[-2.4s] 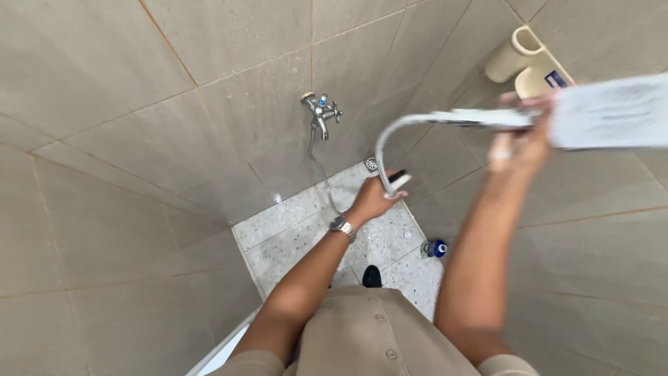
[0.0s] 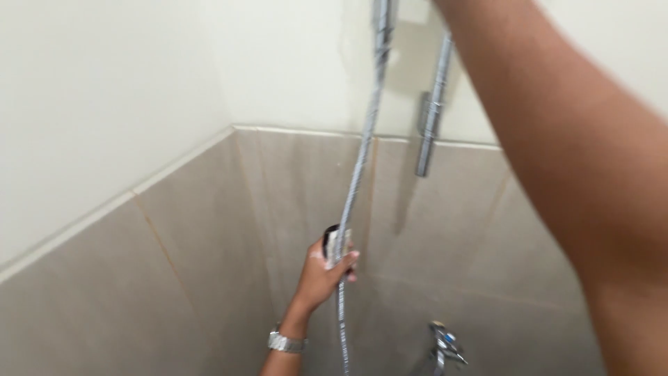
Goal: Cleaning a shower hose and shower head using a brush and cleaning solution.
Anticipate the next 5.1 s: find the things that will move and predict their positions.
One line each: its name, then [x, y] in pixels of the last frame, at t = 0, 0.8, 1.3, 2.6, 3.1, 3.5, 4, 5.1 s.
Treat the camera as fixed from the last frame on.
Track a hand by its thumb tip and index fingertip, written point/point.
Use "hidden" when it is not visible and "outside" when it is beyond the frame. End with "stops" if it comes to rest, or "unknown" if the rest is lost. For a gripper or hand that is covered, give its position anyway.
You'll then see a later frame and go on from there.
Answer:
black scrub brush with white bristles: [334, 244] [365, 190] [368, 204] [434, 249] [399, 206] [375, 175] [396, 152] [377, 200]
flexible metal shower hose: [341, 242] [374, 200] [378, 212] [397, 260] [373, 204] [381, 205] [381, 211] [374, 218]
left hand: [358, 255]/[352, 244] [380, 201]/[378, 180] [386, 213]/[381, 193] [407, 243]/[399, 228] [371, 217]/[369, 200] [372, 222]/[377, 206] stops

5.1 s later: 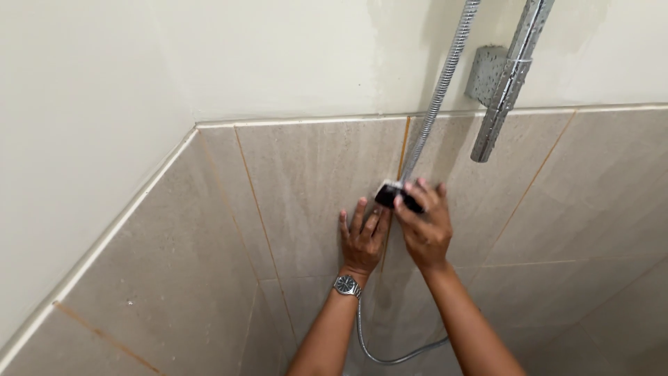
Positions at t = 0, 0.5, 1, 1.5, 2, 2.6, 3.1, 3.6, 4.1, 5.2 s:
black scrub brush with white bristles: [397, 197] [398, 186] [407, 177] [390, 207] [427, 238] [533, 106] [522, 98] [482, 110] [446, 195] [426, 272]
flexible metal shower hose: [383, 214] [386, 206] [388, 205] [381, 219] [403, 256] [466, 299] [469, 307] [448, 297] [435, 299] [429, 322]
left hand: [382, 221]/[387, 206] [380, 224]/[385, 209] [381, 222]/[385, 209] [378, 225]/[378, 211] [401, 260]/[399, 248] [456, 295]/[451, 303] [457, 307]/[449, 309] [441, 307]/[438, 315] [433, 309]/[434, 317] [432, 335]/[430, 340]
right hand: [400, 201]/[396, 197] [397, 197]/[397, 188] [406, 185]/[406, 178] [390, 218]/[391, 209] [442, 238]/[435, 206] [480, 125]/[485, 98] [470, 120]/[466, 95] [439, 142]/[442, 129] [417, 214]/[417, 189] [411, 286]/[404, 261]

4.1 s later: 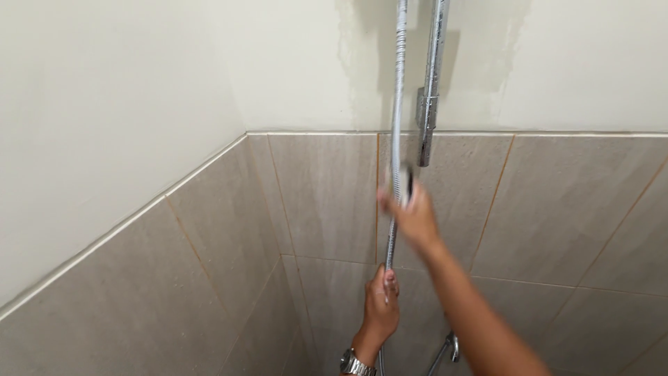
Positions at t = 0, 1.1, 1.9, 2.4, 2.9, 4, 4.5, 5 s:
black scrub brush with white bristles: [403, 185] [394, 249] [395, 205] [389, 208] [393, 171] [422, 123] [449, 76] [440, 117]
flexible metal shower hose: [389, 261] [392, 289] [388, 284] [392, 218] [382, 230] [389, 250] [387, 254] [383, 256]
left hand: [389, 271]/[395, 284] [392, 298]/[396, 311] [389, 299]/[396, 309] [388, 241]/[395, 250] [383, 241]/[387, 256] [392, 262]/[396, 276] [393, 269]/[397, 278] [384, 265]/[387, 281]
right hand: [378, 193]/[387, 180] [378, 254]/[382, 240] [371, 208]/[378, 205] [373, 206]/[377, 204] [372, 176]/[377, 178] [391, 134]/[400, 129] [412, 90]/[421, 93] [412, 128]/[420, 131]

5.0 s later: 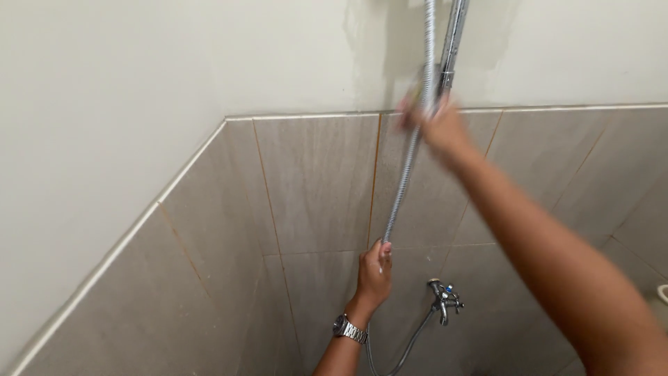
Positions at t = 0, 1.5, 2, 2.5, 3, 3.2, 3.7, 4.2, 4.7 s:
black scrub brush with white bristles: [430, 89] [387, 200] [403, 232] [399, 176] [383, 59] [402, 136] [389, 51] [392, 103] [388, 208]
flexible metal shower hose: [387, 235] [384, 241] [408, 253] [421, 230] [427, 233] [427, 233] [420, 235] [420, 249] [400, 248]
left hand: [389, 243]/[388, 258] [378, 241]/[384, 248] [403, 212]/[422, 212] [418, 155]/[399, 161] [403, 55]/[378, 49] [418, 132]/[409, 137] [411, 50]/[387, 51] [412, 99]/[393, 98] [401, 206]/[389, 203]
right hand: [404, 102]/[409, 104] [374, 212]/[372, 203] [393, 236]/[398, 217] [418, 240]/[414, 223] [419, 248]/[418, 229] [420, 246]/[421, 223] [410, 256]/[408, 233] [411, 266]/[409, 246] [397, 227]/[387, 228]

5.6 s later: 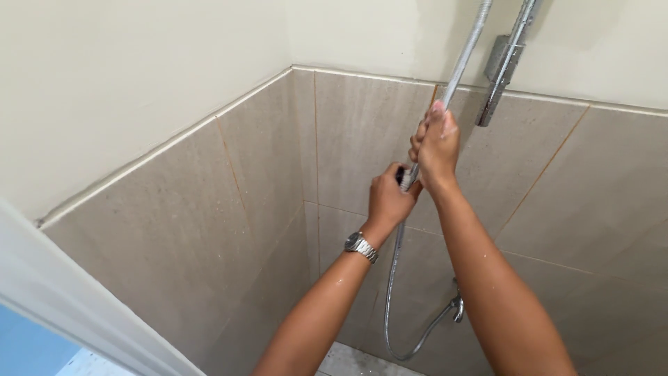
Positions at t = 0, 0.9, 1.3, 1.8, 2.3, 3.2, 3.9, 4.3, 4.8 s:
black scrub brush with white bristles: [404, 179] [388, 257] [407, 194] [412, 185] [391, 254] [419, 278] [464, 216] [437, 143] [409, 182]
flexible metal shower hose: [401, 230] [396, 235] [409, 200] [409, 232] [404, 234] [402, 236] [411, 183] [418, 170] [416, 169]
left hand: [420, 185]/[406, 178] [399, 259]/[391, 251] [421, 196]/[411, 186] [432, 187]/[418, 177] [408, 259]/[397, 249] [400, 249]/[412, 256] [438, 107]/[448, 104] [449, 89]/[462, 68] [457, 82]/[474, 70]
right hand: [439, 103]/[427, 124] [456, 81]/[440, 103] [458, 87]/[441, 107] [458, 95]/[444, 111] [465, 93]/[450, 111] [414, 287]/[420, 279] [468, 210]/[492, 195] [427, 155]/[424, 133] [421, 187]/[403, 179]

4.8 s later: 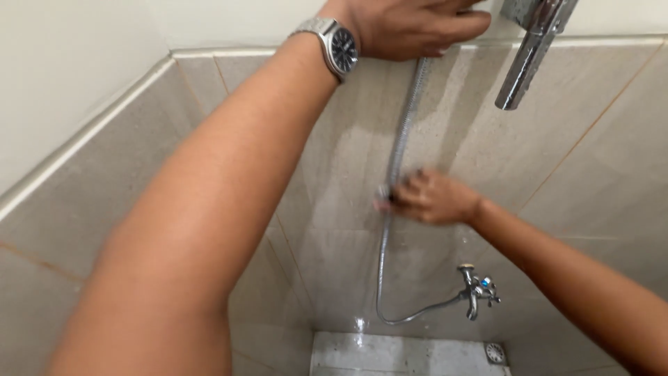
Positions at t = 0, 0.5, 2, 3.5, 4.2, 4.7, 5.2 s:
black scrub brush with white bristles: [388, 195] [402, 155] [373, 231] [384, 238] [374, 210] [401, 259] [528, 359]
flexible metal shower hose: [394, 178] [387, 194] [373, 211] [387, 200] [380, 190] [390, 231] [393, 286]
left hand: [431, 46]/[453, 24] [423, 107]/[447, 96] [427, 131]/[469, 97] [423, 133]/[471, 95] [422, 139]/[467, 106] [404, 133]/[458, 103] [437, 201]/[473, 190]
right hand: [405, 197]/[379, 195] [391, 162]/[374, 156] [386, 239]/[362, 238] [381, 237]/[374, 225] [379, 220]/[359, 215] [391, 269]/[388, 251] [554, 359]/[527, 331]

